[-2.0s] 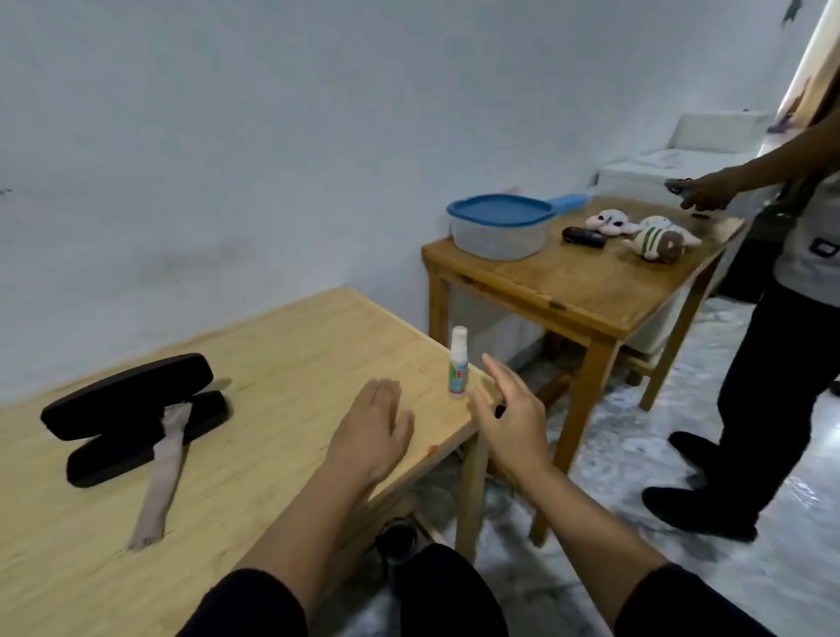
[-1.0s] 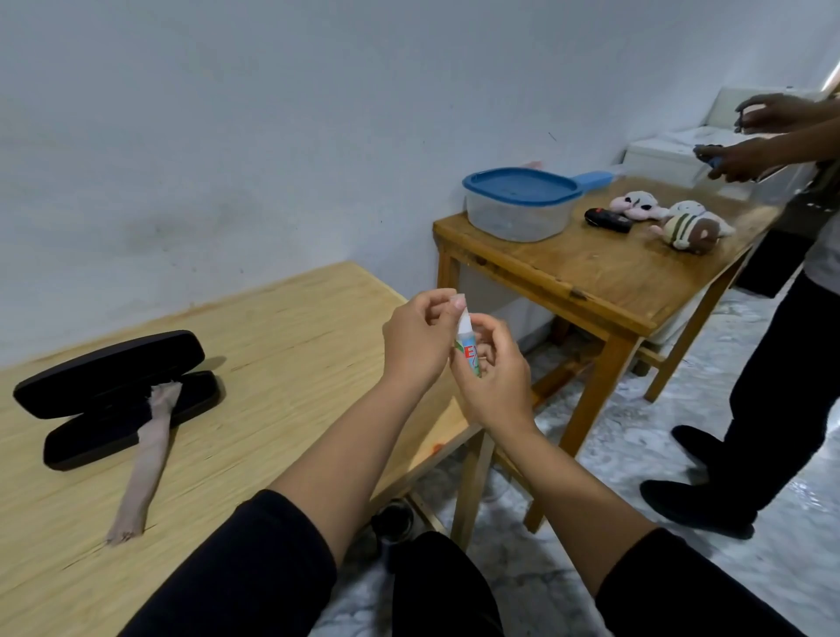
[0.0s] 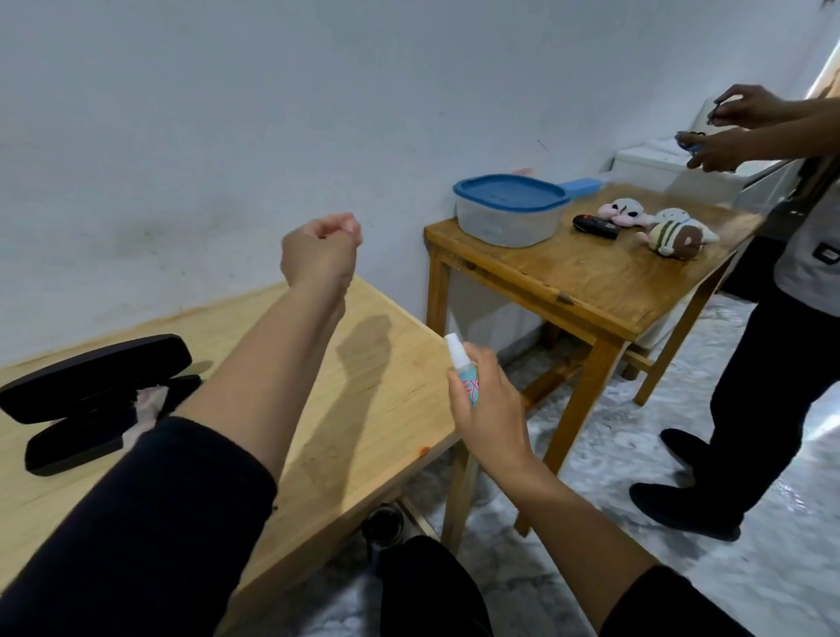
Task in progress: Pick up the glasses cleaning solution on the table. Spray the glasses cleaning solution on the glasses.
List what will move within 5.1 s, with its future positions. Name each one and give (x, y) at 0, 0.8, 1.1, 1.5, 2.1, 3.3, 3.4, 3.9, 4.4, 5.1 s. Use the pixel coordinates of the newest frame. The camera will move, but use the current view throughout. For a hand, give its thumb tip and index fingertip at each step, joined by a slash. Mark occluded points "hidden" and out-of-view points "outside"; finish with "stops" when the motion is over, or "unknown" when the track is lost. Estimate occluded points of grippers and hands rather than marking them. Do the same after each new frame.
small white spray bottle with colorful label: (465, 372) (479, 347) (468, 350) (422, 334) (129, 345) outside outside outside outside outside
left hand: (354, 233)/(364, 230) (418, 383)/(415, 370) (416, 377)/(404, 356) (320, 344)/(303, 336) outside outside outside outside outside outside
right hand: (448, 369)/(458, 339) (458, 344)/(470, 299) (447, 341)/(452, 308) (410, 324)/(409, 294) (120, 343)/(111, 301) outside outside outside outside outside

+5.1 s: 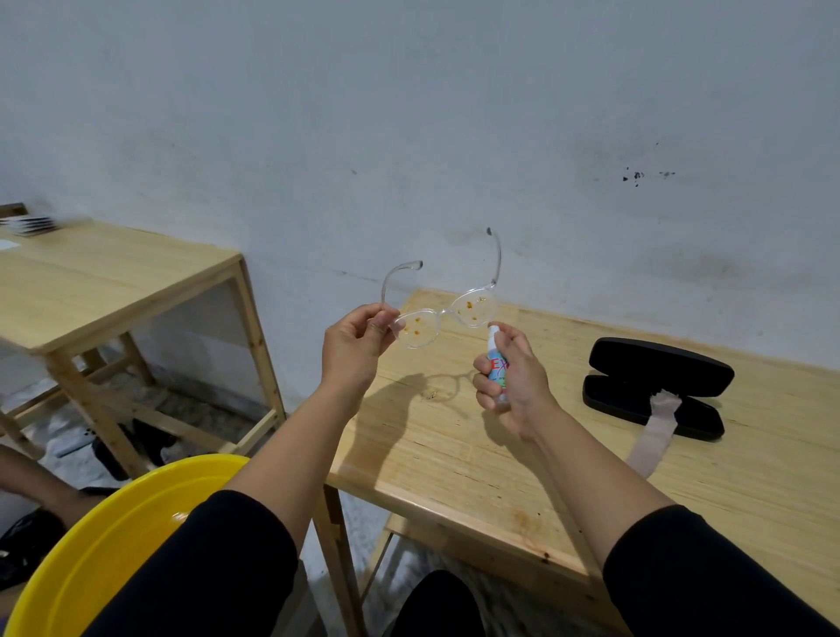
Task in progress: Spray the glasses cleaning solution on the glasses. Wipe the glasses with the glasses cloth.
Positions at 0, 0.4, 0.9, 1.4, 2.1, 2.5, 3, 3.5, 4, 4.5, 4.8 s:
small white spray bottle with colorful label: (496, 363) (460, 374) (514, 354) (679, 353) outside outside outside stops
clear-framed glasses: (444, 314) (447, 317) (452, 304) (555, 304) outside outside outside outside (603, 335) (550, 339) (552, 344)
left hand: (385, 313)/(397, 316) (392, 311)/(400, 313) (393, 298)/(403, 299) (491, 291)/(501, 290) (807, 359)/(823, 364) outside outside (774, 336)/(775, 336) (548, 310)/(554, 312) (497, 319)/(510, 322) (504, 324)/(515, 325)
right hand: (493, 332)/(487, 326) (450, 341)/(443, 334) (517, 344)/(510, 311) (691, 330)/(699, 295) outside outside outside outside (722, 419)/(717, 391) (654, 405)/(636, 398) (660, 406)/(642, 401)

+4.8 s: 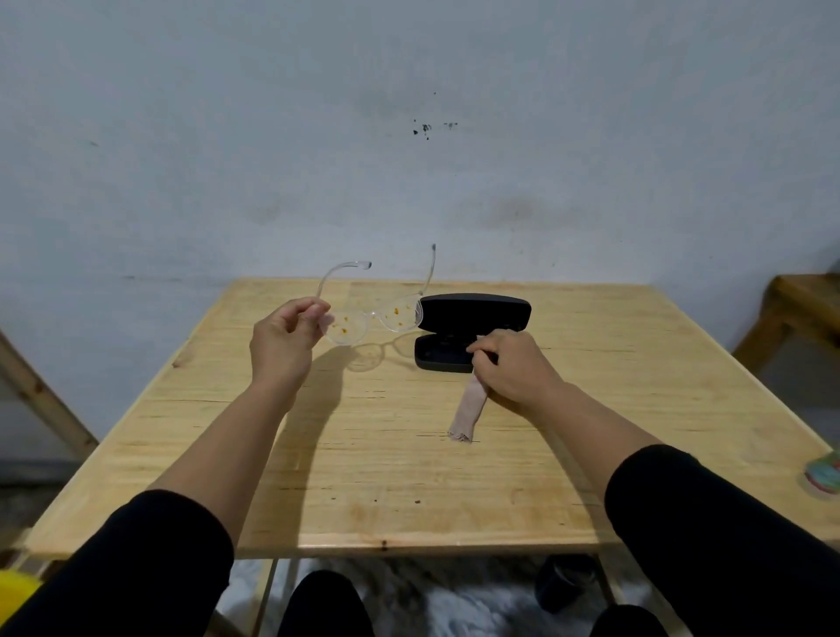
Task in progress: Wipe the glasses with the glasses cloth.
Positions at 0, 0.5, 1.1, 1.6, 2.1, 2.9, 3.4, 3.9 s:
clear-framed glasses: (371, 317) (388, 325) (429, 340) (442, 339) (437, 341) (454, 349) (455, 340) (467, 338)
pinkish-beige glasses cloth: (471, 398) (470, 406) (492, 340) (484, 342) (482, 343) (483, 348) (484, 341) (482, 340)
left hand: (317, 306)/(327, 306) (333, 313)/(344, 314) (370, 330)/(383, 329) (386, 328)/(399, 326) (385, 331)/(398, 330) (402, 337)/(417, 334) (399, 329)/(411, 324) (416, 332)/(426, 324)
right hand: (479, 353)/(467, 351) (469, 397)/(469, 390) (498, 330)/(493, 336) (486, 335)/(486, 330) (479, 337)/(482, 338) (492, 317)/(488, 336) (500, 337)/(495, 328) (479, 332)/(484, 325)

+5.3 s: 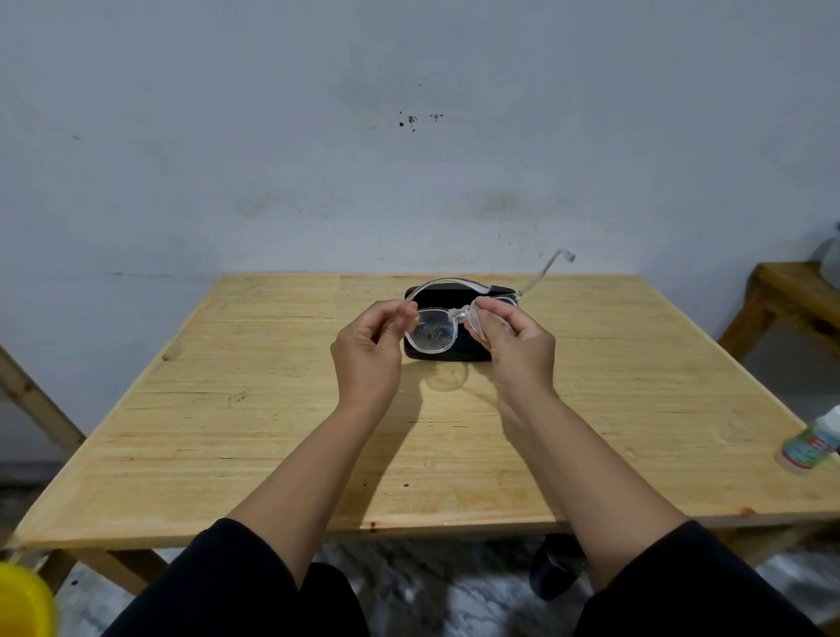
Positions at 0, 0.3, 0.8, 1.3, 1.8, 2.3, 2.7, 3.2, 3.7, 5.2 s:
clear-framed glasses: (459, 317) (440, 325) (466, 329) (458, 323) (433, 319) (428, 301) (443, 297) (436, 308) (463, 309) (430, 309)
pinkish-beige glasses cloth: (474, 322) (461, 352) (496, 326) (470, 327) (471, 339) (415, 336) (427, 319) (405, 345) (431, 329) (405, 348)
left hand: (406, 312)/(417, 308) (384, 312)/(397, 306) (405, 322)/(418, 317) (401, 322)/(413, 317) (378, 315)/(387, 306) (374, 314)/(380, 300) (402, 323)/(410, 314) (390, 319)/(397, 311) (413, 333)/(421, 325) (378, 317)/(387, 309)
right hand: (477, 312)/(476, 300) (471, 341)/(460, 342) (508, 323)/(511, 309) (475, 323)/(466, 309) (486, 334)/(471, 332) (420, 337)/(419, 324) (441, 319)/(441, 303) (412, 337)/(400, 326) (440, 322)/(438, 305) (408, 341)/(395, 335)

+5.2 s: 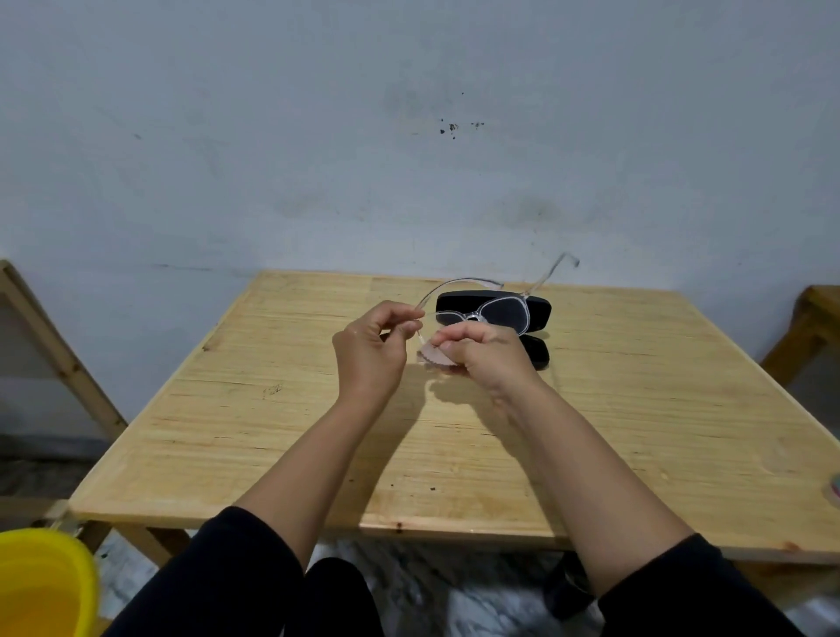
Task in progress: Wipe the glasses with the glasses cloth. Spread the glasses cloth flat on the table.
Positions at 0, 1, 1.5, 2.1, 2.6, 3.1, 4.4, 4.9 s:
clear-framed glasses: (471, 317) (431, 316) (243, 351) (231, 372) (275, 370) stops
pinkish-beige glasses cloth: (437, 353) (411, 354) (397, 376) (393, 382) (417, 356) (482, 358) (509, 346) (511, 349)
left hand: (411, 322)/(421, 313) (378, 324)/(384, 315) (195, 366)/(202, 355) (175, 396)/(197, 379) (306, 350)/(311, 335) (469, 343)/(477, 338) (510, 321)/(509, 330) (486, 323)/(482, 307)
right hand: (440, 346)/(427, 339) (413, 349)/(404, 339) (401, 375)/(392, 364) (395, 383)/(388, 370) (420, 360)/(416, 345) (487, 354)/(481, 360) (535, 314)/(521, 322) (574, 308)/(568, 311)

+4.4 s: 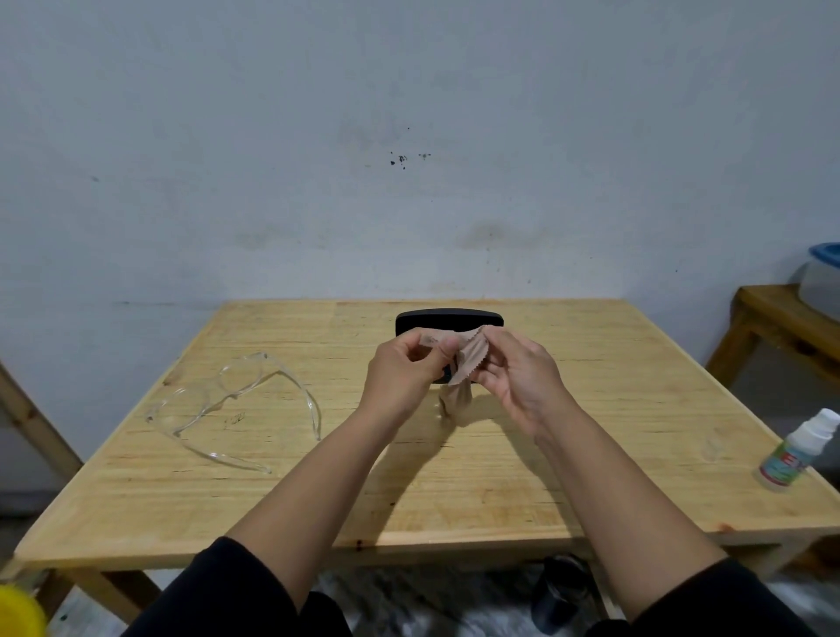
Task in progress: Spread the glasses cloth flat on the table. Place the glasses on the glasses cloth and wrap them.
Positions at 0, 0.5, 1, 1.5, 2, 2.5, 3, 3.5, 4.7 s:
pinkish-beige glasses cloth: (462, 360) (465, 362) (476, 349) (473, 433) (473, 448) (471, 443) (473, 438) (471, 438) (464, 449)
left hand: (458, 336)/(459, 344) (437, 339)/(433, 324) (412, 294)/(421, 299) (411, 458)/(424, 460) (427, 393)/(431, 395) (430, 399)/(433, 408) (421, 379)/(425, 382) (449, 405)/(436, 395) (186, 454)/(197, 425)
right hand: (481, 328)/(469, 336) (518, 320)/(511, 323) (544, 306)/(534, 307) (533, 445)/(520, 459) (525, 402)/(513, 403) (494, 388)/(490, 391) (509, 379)/(501, 368) (495, 399)/(490, 394) (330, 380)/(311, 368)

